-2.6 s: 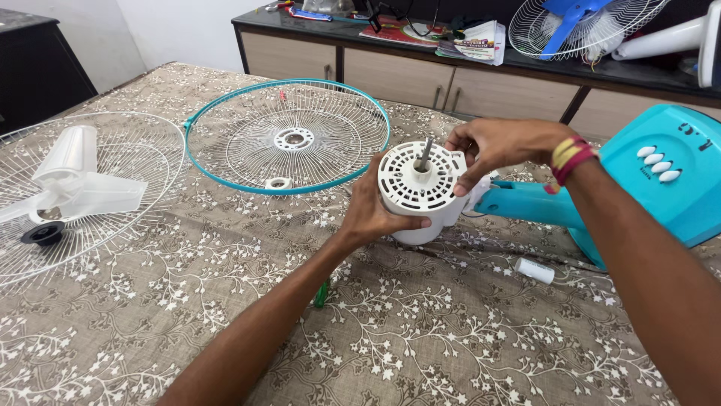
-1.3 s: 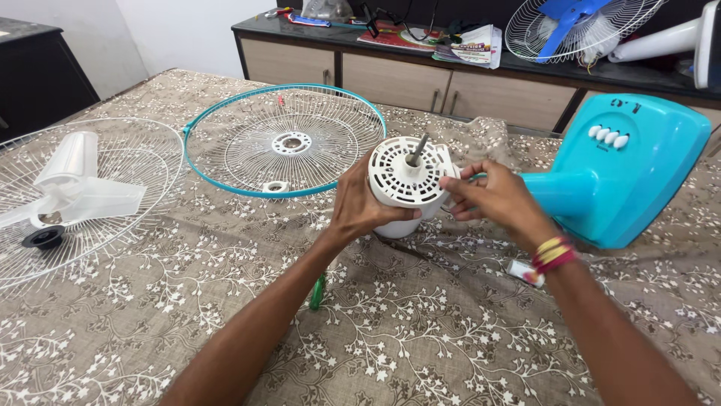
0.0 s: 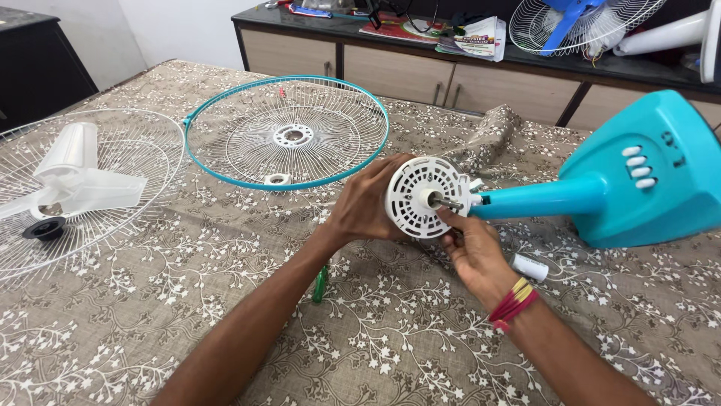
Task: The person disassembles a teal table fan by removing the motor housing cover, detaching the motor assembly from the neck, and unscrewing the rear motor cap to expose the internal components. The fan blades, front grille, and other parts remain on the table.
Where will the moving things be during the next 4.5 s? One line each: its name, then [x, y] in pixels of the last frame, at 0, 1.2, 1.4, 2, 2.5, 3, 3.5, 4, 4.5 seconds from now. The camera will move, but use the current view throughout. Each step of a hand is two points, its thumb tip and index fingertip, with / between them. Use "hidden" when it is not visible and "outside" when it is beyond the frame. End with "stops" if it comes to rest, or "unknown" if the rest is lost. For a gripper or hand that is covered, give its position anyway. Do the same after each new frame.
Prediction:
teal table fan body with motor: [569, 196] [559, 199] [559, 198] [556, 192] [555, 191] [554, 186] [549, 184] [540, 170] [544, 170]
white plastic motor housing cover: [403, 203] [374, 165] [374, 165] hidden hidden [396, 182] [402, 179] [403, 172] [405, 178]
left hand: [418, 230]/[414, 156] [408, 239]/[414, 172] [412, 241]/[416, 168] [405, 223]/[410, 153] [412, 221]/[414, 163] [412, 212]/[411, 147] [415, 197]/[409, 132] [426, 189]/[399, 128] [421, 201]/[403, 129]
right hand: [442, 214]/[449, 210] [407, 224]/[372, 205] [417, 229]/[380, 209] [419, 221]/[385, 203] [412, 210]/[386, 202] [420, 232]/[407, 189] [430, 202]/[427, 170] [431, 168]/[430, 140] [432, 175]/[432, 147]

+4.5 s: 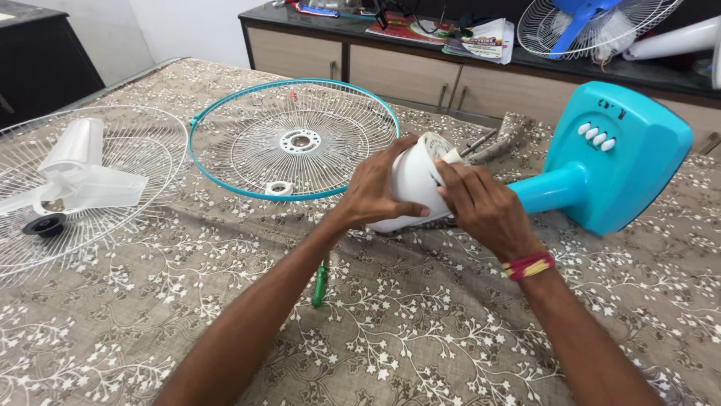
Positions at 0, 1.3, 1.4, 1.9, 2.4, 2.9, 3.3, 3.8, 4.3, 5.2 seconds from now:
teal table fan body with motor: [558, 187] [578, 214] [580, 222] [586, 227] [591, 226] [595, 227] [611, 230] [610, 222] [594, 215] [593, 216]
white plastic motor housing cover: [413, 189] [407, 212] [409, 215] [412, 215] [418, 215] [419, 214] [438, 208] [435, 213] [424, 210] [423, 222]
left hand: [429, 213]/[414, 139] [377, 208]/[378, 158] [375, 215]/[384, 166] [376, 209]/[392, 176] [383, 210]/[396, 172] [382, 204]/[384, 182] [394, 192]/[398, 170] [395, 201]/[396, 182] [393, 188]/[383, 183] [393, 213]/[389, 181]
right hand: [442, 188]/[443, 160] [438, 263]/[454, 258] [438, 268]/[456, 261] [441, 266]/[458, 266] [448, 260]/[461, 260] [451, 259]/[463, 262] [479, 258]/[490, 260] [491, 250]/[496, 263] [471, 249]/[484, 250] [466, 256]/[492, 258]

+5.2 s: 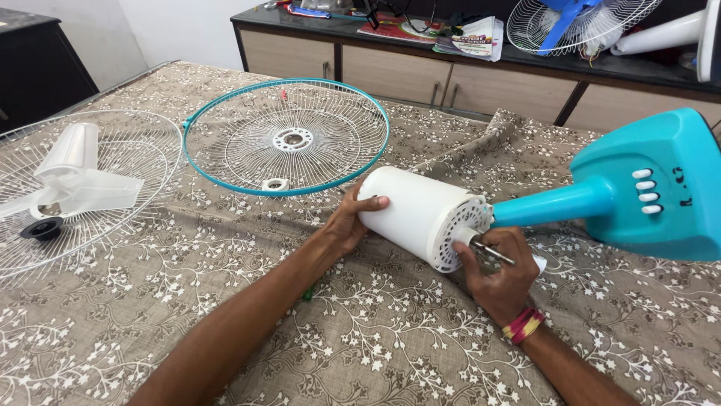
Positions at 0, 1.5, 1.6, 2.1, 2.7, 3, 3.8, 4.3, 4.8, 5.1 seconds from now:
teal table fan body with motor: [577, 200] [583, 217] [584, 217] [592, 223] [598, 230] [584, 230] [536, 231] stops
white plastic motor housing cover: [412, 212] [299, 142] [288, 140] [224, 129] [224, 129] [224, 129] [221, 116] [201, 114] [173, 199] [177, 204]
left hand: [384, 205]/[381, 175] [256, 124]/[243, 139] [256, 127]/[231, 136] [413, 234]/[422, 204] [403, 232]/[423, 217] [383, 217]/[400, 204] [257, 152]/[203, 106] [228, 122]/[175, 88] [197, 150]/[155, 126] [191, 176]/[177, 141]
right hand: [457, 244]/[482, 245] [430, 268]/[447, 261] [429, 268]/[449, 262] [411, 274]/[432, 273] [429, 272]/[427, 269] [458, 242]/[467, 235] [441, 252]/[463, 237] [382, 242]/[392, 232] [310, 206]/[315, 195] [296, 228]/[298, 210]

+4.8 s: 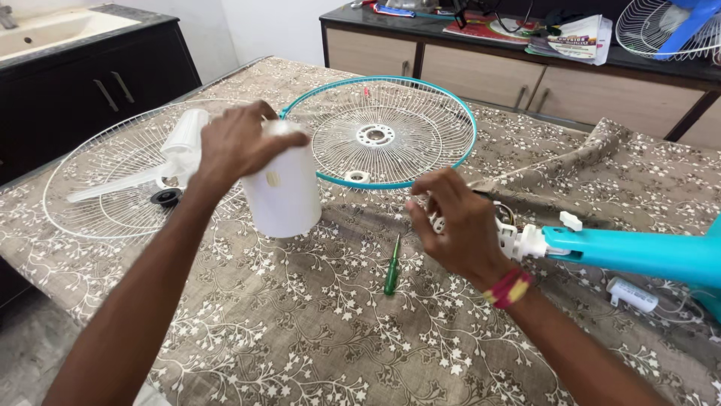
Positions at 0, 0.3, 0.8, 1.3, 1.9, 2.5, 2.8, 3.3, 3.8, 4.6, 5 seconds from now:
teal table fan body with motor: [670, 258] [670, 258] [670, 258] outside outside outside outside [720, 241] [695, 241] [714, 241] [717, 241]
green-handled screwdriver: [393, 267] [393, 267] [393, 267] [393, 267] [393, 267] [393, 267] [393, 267] [393, 267] [393, 267] [555, 302] [550, 283]
left hand: [303, 140]/[267, 115] [294, 163]/[283, 130] [382, 153]/[377, 134] [510, 249]/[497, 204] [482, 245]/[481, 196] [478, 244]/[487, 208] [481, 220]/[487, 187] [561, 241]/[540, 209] [553, 235]/[536, 199] [558, 232]/[541, 198] [555, 230]/[537, 199]
right hand: [409, 202]/[417, 191] [391, 221]/[396, 205] [490, 201]/[498, 198] [594, 267]/[601, 225] [622, 266]/[597, 222] [599, 272]/[594, 227] [598, 276]/[583, 219] [599, 251]/[582, 198] [405, 315]/[406, 289] [555, 294]/[542, 283] [549, 282]/[541, 271]

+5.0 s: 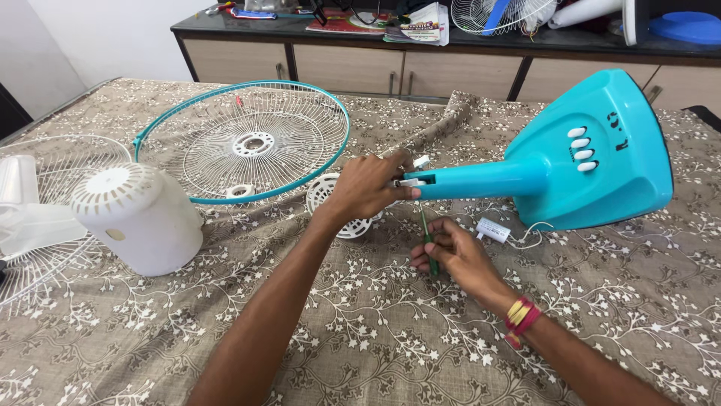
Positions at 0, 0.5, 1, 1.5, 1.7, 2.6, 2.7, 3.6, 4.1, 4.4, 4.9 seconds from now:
left hand: [421, 196]/[405, 172] [421, 196]/[405, 170] [419, 196]/[405, 171] [421, 204]/[409, 179] [424, 211]/[411, 182] [424, 207]/[409, 179] [425, 207]/[408, 177] [423, 201]/[407, 181] [421, 200]/[407, 182] [422, 202]/[406, 184] [411, 221]/[408, 184]
right hand: [429, 244]/[422, 236] [426, 244]/[423, 234] [419, 248]/[422, 233] [422, 228]/[409, 229] [425, 226]/[409, 228] [431, 220]/[413, 227] [433, 221]/[415, 224] [424, 229]/[428, 220] [417, 222]/[407, 226] [424, 222]/[406, 225] [411, 237]/[421, 228]

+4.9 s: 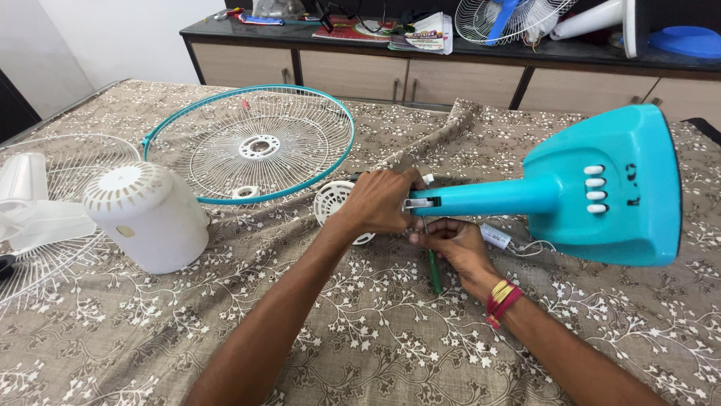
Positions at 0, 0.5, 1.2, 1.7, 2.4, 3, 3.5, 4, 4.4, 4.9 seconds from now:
left hand: [415, 226]/[413, 190] [418, 221]/[416, 190] [421, 222]/[417, 190] [422, 221]/[418, 188] [422, 219]/[415, 187] [421, 219]/[415, 187] [422, 222]/[414, 188] [425, 214]/[412, 189] stops
right hand: [415, 243]/[425, 234] [421, 238]/[417, 232] [416, 234]/[420, 247] [418, 235]/[418, 247] [426, 225]/[412, 241] [430, 236]/[414, 232] [437, 232]/[423, 225] [435, 238]/[423, 238] [430, 237]/[422, 237] [426, 238]/[424, 232]

